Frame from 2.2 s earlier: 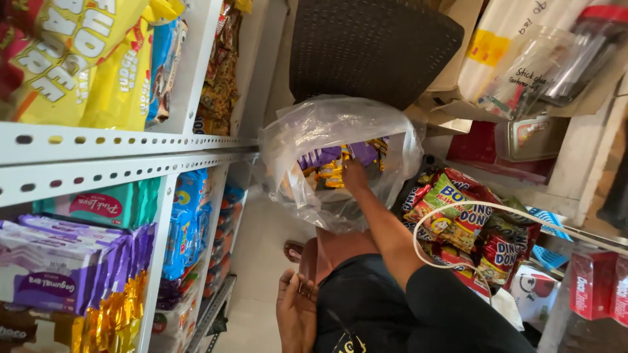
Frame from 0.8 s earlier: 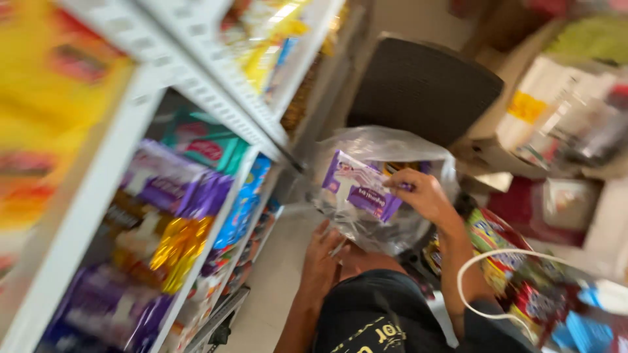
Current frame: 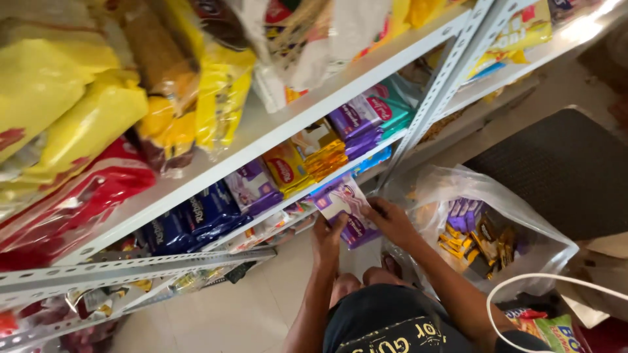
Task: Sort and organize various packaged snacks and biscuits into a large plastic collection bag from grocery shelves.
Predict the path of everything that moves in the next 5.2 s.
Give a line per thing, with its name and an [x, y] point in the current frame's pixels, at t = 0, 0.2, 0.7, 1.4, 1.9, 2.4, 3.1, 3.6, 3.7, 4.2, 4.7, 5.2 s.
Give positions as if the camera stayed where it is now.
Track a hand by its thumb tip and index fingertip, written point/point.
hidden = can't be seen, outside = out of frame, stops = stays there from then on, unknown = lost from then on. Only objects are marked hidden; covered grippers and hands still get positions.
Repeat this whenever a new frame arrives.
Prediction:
purple wafer packet: [346, 211] [342, 211] [340, 226] [379, 120] [351, 114] [351, 118] [353, 115] [353, 115] [354, 116] [348, 103] stops
left hand: [343, 215]/[340, 206] [340, 214]/[335, 208] [333, 213]/[329, 203] [331, 143]/[319, 117] [323, 143]/[318, 127] [323, 146]/[321, 128] [327, 148]/[319, 126] [327, 149]/[321, 129] [328, 149]/[322, 129] [332, 152]/[323, 133] [382, 208]/[384, 199] [417, 262]/[423, 262]
right hand: [365, 210]/[364, 204] [360, 206]/[363, 199] [351, 207]/[351, 207] [393, 102]/[394, 95] [371, 71]/[366, 65] [364, 90]/[361, 82] [364, 96]/[365, 87] [363, 92]/[364, 80] [361, 94]/[362, 80] [398, 123]/[396, 121] [403, 246]/[403, 242] [413, 259]/[414, 258]

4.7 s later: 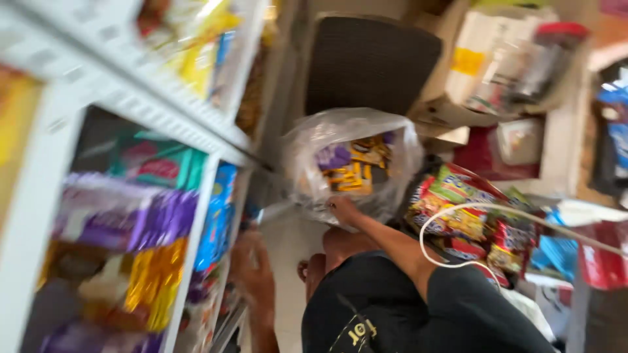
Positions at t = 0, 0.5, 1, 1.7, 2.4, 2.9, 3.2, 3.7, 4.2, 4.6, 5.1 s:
purple wafer packet: hidden hidden hidden [338, 159] [301, 237] [281, 255] [263, 278] [253, 301] [255, 286] [247, 291] [243, 287]
left hand: [259, 251]/[253, 242] [333, 242]/[337, 236] [326, 244]/[328, 239] [322, 244]/[324, 237] [312, 238]/[295, 222] [286, 258]/[275, 248] [251, 276]/[253, 265] [223, 306]/[222, 292] [239, 294]/[239, 283] [227, 302]/[229, 287] [238, 298]/[240, 284]
right hand: [330, 208]/[326, 205] [347, 203]/[347, 201] [326, 171]/[327, 156] [325, 177]/[332, 164] [335, 255]/[311, 242] [276, 226]/[270, 214] [250, 259]/[257, 248] [239, 278]/[240, 272] [249, 272]/[260, 262] [251, 286]/[254, 276] [248, 282]/[251, 272]

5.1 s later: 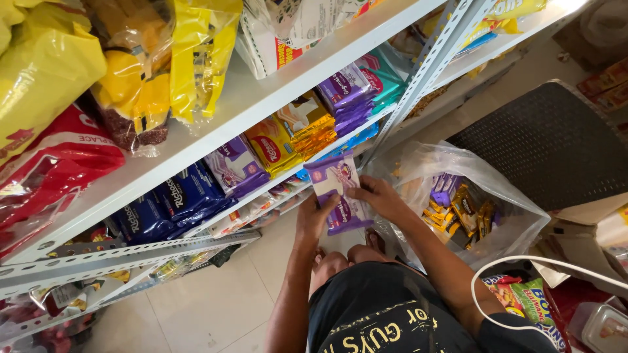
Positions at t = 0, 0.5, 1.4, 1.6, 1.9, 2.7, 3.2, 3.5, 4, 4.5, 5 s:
purple wafer packet: [339, 193] [347, 204] [342, 208] [342, 207] [344, 210] [340, 199] [338, 197] [338, 193] [336, 195] [333, 190] [331, 189]
left hand: [335, 195]/[334, 190] [344, 209]/[343, 204] [328, 195]/[331, 196] [327, 196]/[330, 195] [329, 195]/[332, 193] [332, 194]/[331, 190] [332, 198]/[319, 184] [341, 204]/[323, 187] [339, 206]/[337, 202] [333, 201]/[332, 194] [337, 205]/[329, 197]
right hand: [350, 193]/[350, 191] [357, 179]/[352, 179] [353, 183]/[350, 184] [351, 188]/[347, 188] [354, 184]/[349, 185] [347, 199]/[344, 193] [346, 195]/[343, 192] [347, 189]/[344, 188] [346, 192]/[344, 188] [347, 198]/[346, 195] [348, 206]/[348, 200]

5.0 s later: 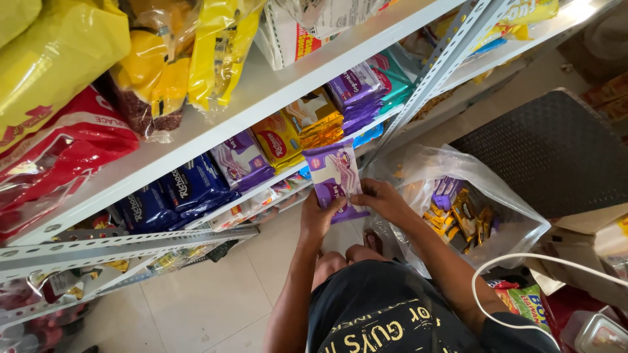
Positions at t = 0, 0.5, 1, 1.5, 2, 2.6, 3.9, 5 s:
purple wafer packet: [337, 180] [331, 181] [299, 187] [254, 151] [248, 155] [249, 157] [221, 148] [221, 148]
left hand: [343, 198]/[335, 190] [340, 207]/[330, 194] [313, 210]/[298, 197] [256, 209]/[254, 201] [270, 225]/[269, 216] [281, 224]/[278, 216] [341, 240]/[335, 229] [359, 218]/[361, 213]
right hand: [354, 199]/[354, 193] [353, 210]/[346, 190] [331, 198]/[328, 194] [280, 149]/[280, 141] [265, 154]/[271, 139] [267, 155]/[274, 139] [357, 224]/[358, 222] [392, 225]/[392, 225]

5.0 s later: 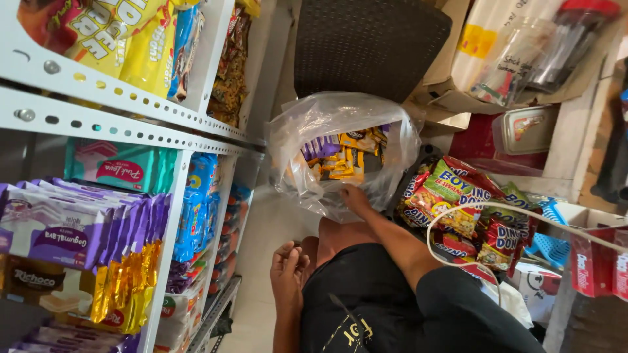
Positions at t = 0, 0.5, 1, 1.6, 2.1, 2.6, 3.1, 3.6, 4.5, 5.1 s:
purple wafer packet: hidden hidden [327, 141] [331, 222] outside outside outside outside outside outside
left hand: [292, 252]/[291, 244] [289, 253]/[288, 247] [290, 251]/[289, 244] [297, 251]/[299, 242] [225, 292]/[217, 275] [199, 317]/[211, 314] [176, 350]/[186, 342] outside/[186, 352] outside outside
right hand: [340, 193]/[340, 191] [324, 155]/[320, 145] [324, 152]/[318, 146] [331, 187]/[332, 181] [280, 242]/[275, 240] [238, 240]/[240, 235] [227, 246]/[234, 243] [227, 257]/[240, 266] [215, 333]/[201, 318] [154, 332]/[136, 318]

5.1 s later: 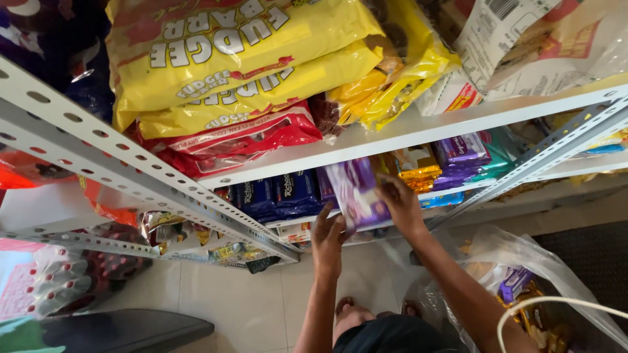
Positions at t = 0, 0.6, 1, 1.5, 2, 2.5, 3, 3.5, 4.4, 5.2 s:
purple wafer packet: [359, 193] [341, 183] [341, 181] [336, 182] [335, 178] [335, 178] [338, 167] [338, 167] [338, 167] hidden
left hand: [340, 219]/[332, 204] [341, 223]/[319, 205] [342, 222]/[321, 204] [341, 223]/[317, 204] [339, 220]/[315, 199] [339, 219]/[316, 199] [353, 230]/[338, 211] [433, 288]/[435, 278] [429, 278]/[431, 272] [440, 286]/[442, 279]
right hand: [378, 191]/[379, 176] [354, 171]/[361, 162] [351, 167]/[357, 160] [345, 171]/[353, 159] [348, 166]/[352, 158] [348, 172]/[353, 163] [369, 198]/[371, 188] [420, 272]/[426, 269] [453, 290]/[472, 286] [455, 269]/[465, 259]

